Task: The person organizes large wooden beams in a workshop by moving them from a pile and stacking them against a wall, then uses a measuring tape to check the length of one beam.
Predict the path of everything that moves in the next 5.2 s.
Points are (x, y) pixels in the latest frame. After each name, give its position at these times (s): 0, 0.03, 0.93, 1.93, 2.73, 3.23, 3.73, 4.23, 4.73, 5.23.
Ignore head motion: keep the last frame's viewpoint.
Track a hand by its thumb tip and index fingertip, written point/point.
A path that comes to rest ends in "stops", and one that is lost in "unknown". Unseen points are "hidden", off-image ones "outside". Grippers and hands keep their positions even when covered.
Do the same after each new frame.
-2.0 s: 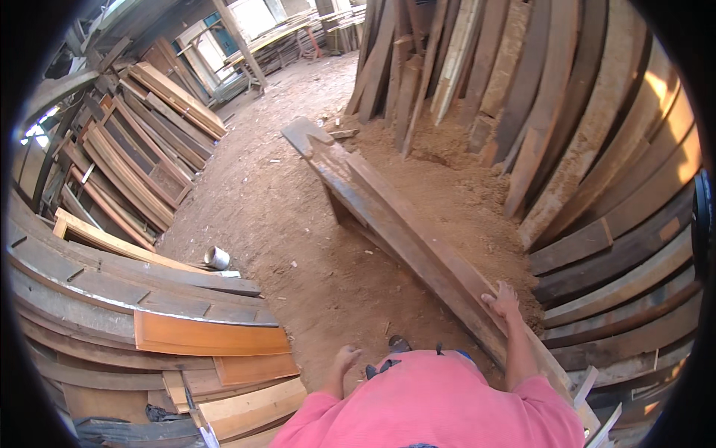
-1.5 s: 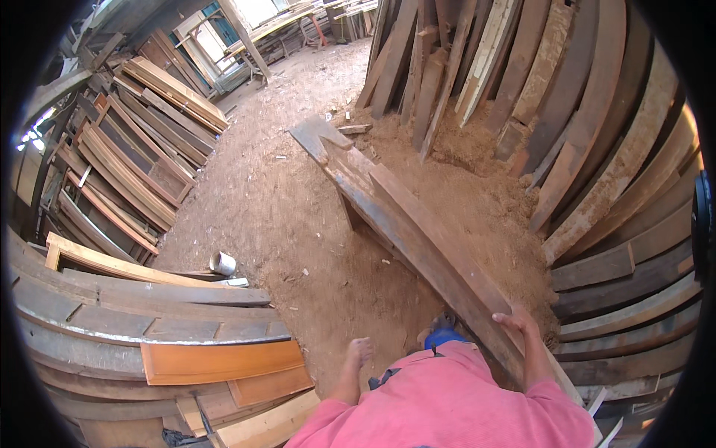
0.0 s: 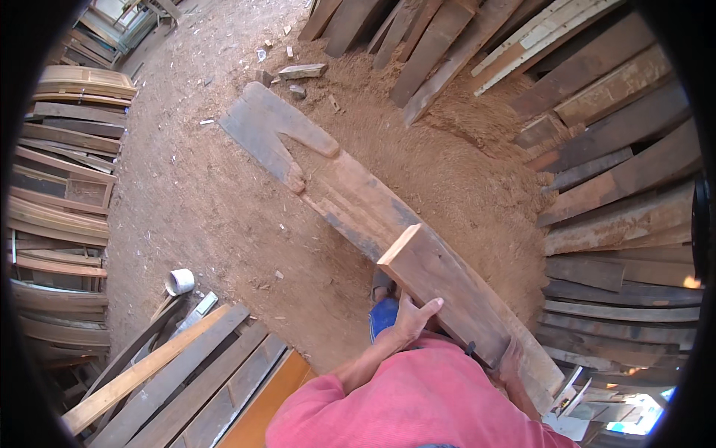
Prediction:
long brown wooden plank: (459, 300) (461, 302) (480, 313) (526, 352) (524, 342) (535, 340) (524, 349) (514, 353) (521, 353) (520, 350)
left hand: (439, 300)/(424, 280) (441, 301)/(425, 281) (471, 287)/(476, 268) (483, 350)/(509, 321) (475, 307)/(482, 276) (493, 302)/(490, 287) (476, 323)/(495, 301) (485, 336)/(500, 317) (512, 338)/(508, 328) (512, 330)/(515, 308)
right hand: (485, 368)/(516, 335) (486, 368)/(518, 336) (475, 338)/(503, 324) (516, 357)/(509, 355) (494, 330)/(485, 328) (505, 318)/(497, 316) (485, 346)/(485, 341) (456, 361)/(450, 360) (457, 370)/(452, 368) (400, 401)/(396, 402)

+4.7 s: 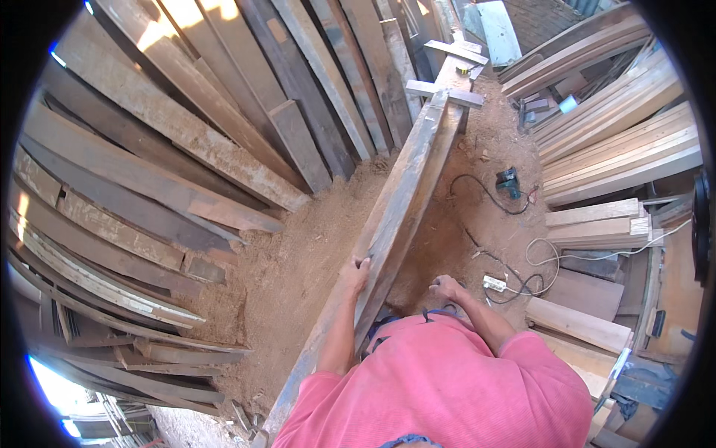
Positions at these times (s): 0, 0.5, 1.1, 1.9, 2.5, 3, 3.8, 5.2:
long brown wooden plank: (386, 230) (368, 249) (398, 263) (392, 231) (399, 211) (394, 227) stops
yellow tape measure: (463, 69) (463, 69) (463, 69) (463, 69) (463, 69) (463, 69) (448, 71) (417, 277)
left hand: (368, 259)/(362, 262) (355, 269)/(338, 267) (397, 321)/(374, 285) (392, 269)/(366, 234) (386, 278)/(368, 244) (384, 294)/(353, 270) (382, 292)/(359, 265) (370, 260)/(372, 259)
right hand: (431, 290)/(434, 289) (506, 294)/(507, 298) (424, 216)/(422, 220) (441, 238)/(447, 240) (479, 179)/(488, 178) (459, 82)/(462, 67) (446, 74)/(447, 69) (411, 288)/(414, 265)

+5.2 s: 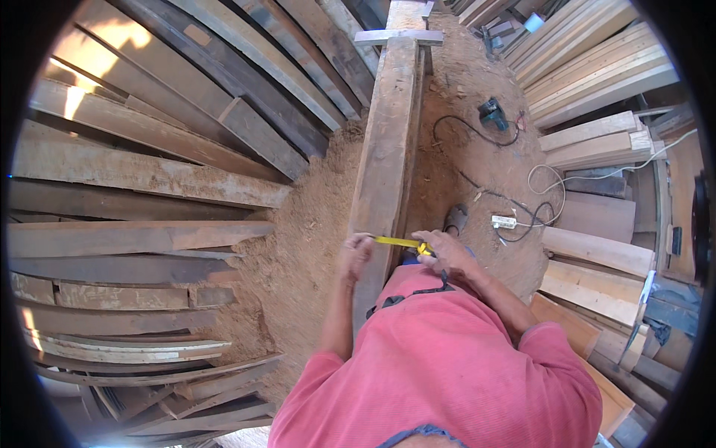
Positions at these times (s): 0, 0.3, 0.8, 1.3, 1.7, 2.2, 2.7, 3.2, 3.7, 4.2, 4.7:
long brown wooden plank: (380, 196) (380, 196) (380, 196) (380, 196) (380, 195) (360, 198) (356, 194) (362, 193) (382, 189) stops
yellow tape measure: (425, 249) (450, 243) (448, 245) (448, 244) (449, 243) (465, 232) (460, 227) (459, 228) (461, 229) (445, 234) (449, 235)
left hand: (371, 240)/(372, 238) (353, 230)/(353, 229) (353, 227)/(354, 226) (352, 225)/(353, 226) (380, 231)/(353, 216) (356, 237)/(343, 213) (342, 237)/(338, 218) (350, 239)/(341, 221) (381, 238)/(354, 217) (353, 217)/(354, 215) (357, 215)/(358, 217)
right hand: (422, 261)/(418, 234) (446, 254)/(444, 234) (446, 254)/(444, 235) (445, 254)/(443, 234) (444, 249)/(445, 235) (458, 237)/(462, 223) (453, 232)/(456, 218) (452, 234)/(455, 220) (457, 236)/(457, 221) (441, 242)/(442, 225) (445, 244)/(446, 228)

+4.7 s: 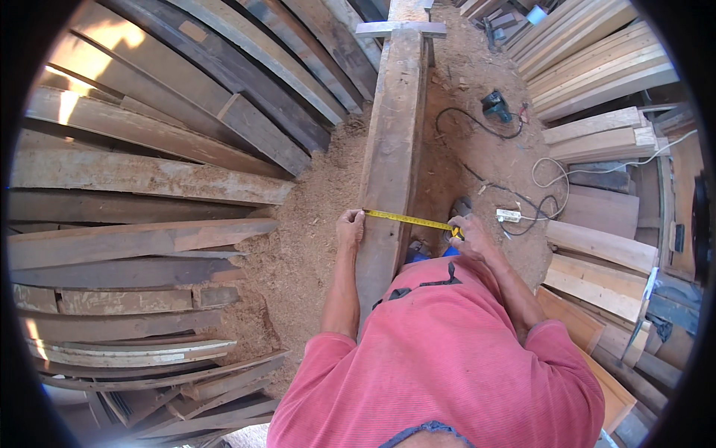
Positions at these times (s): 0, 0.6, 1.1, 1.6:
yellow tape measure: (456, 232) (450, 234) (478, 237) (493, 218)
left hand: (361, 212)/(363, 213) (358, 214)/(351, 212) (394, 243)/(355, 219) (396, 238)/(362, 212)
right hand: (453, 241)/(453, 224) (447, 241)/(445, 224) (474, 241)/(476, 234) (493, 225)/(494, 224)

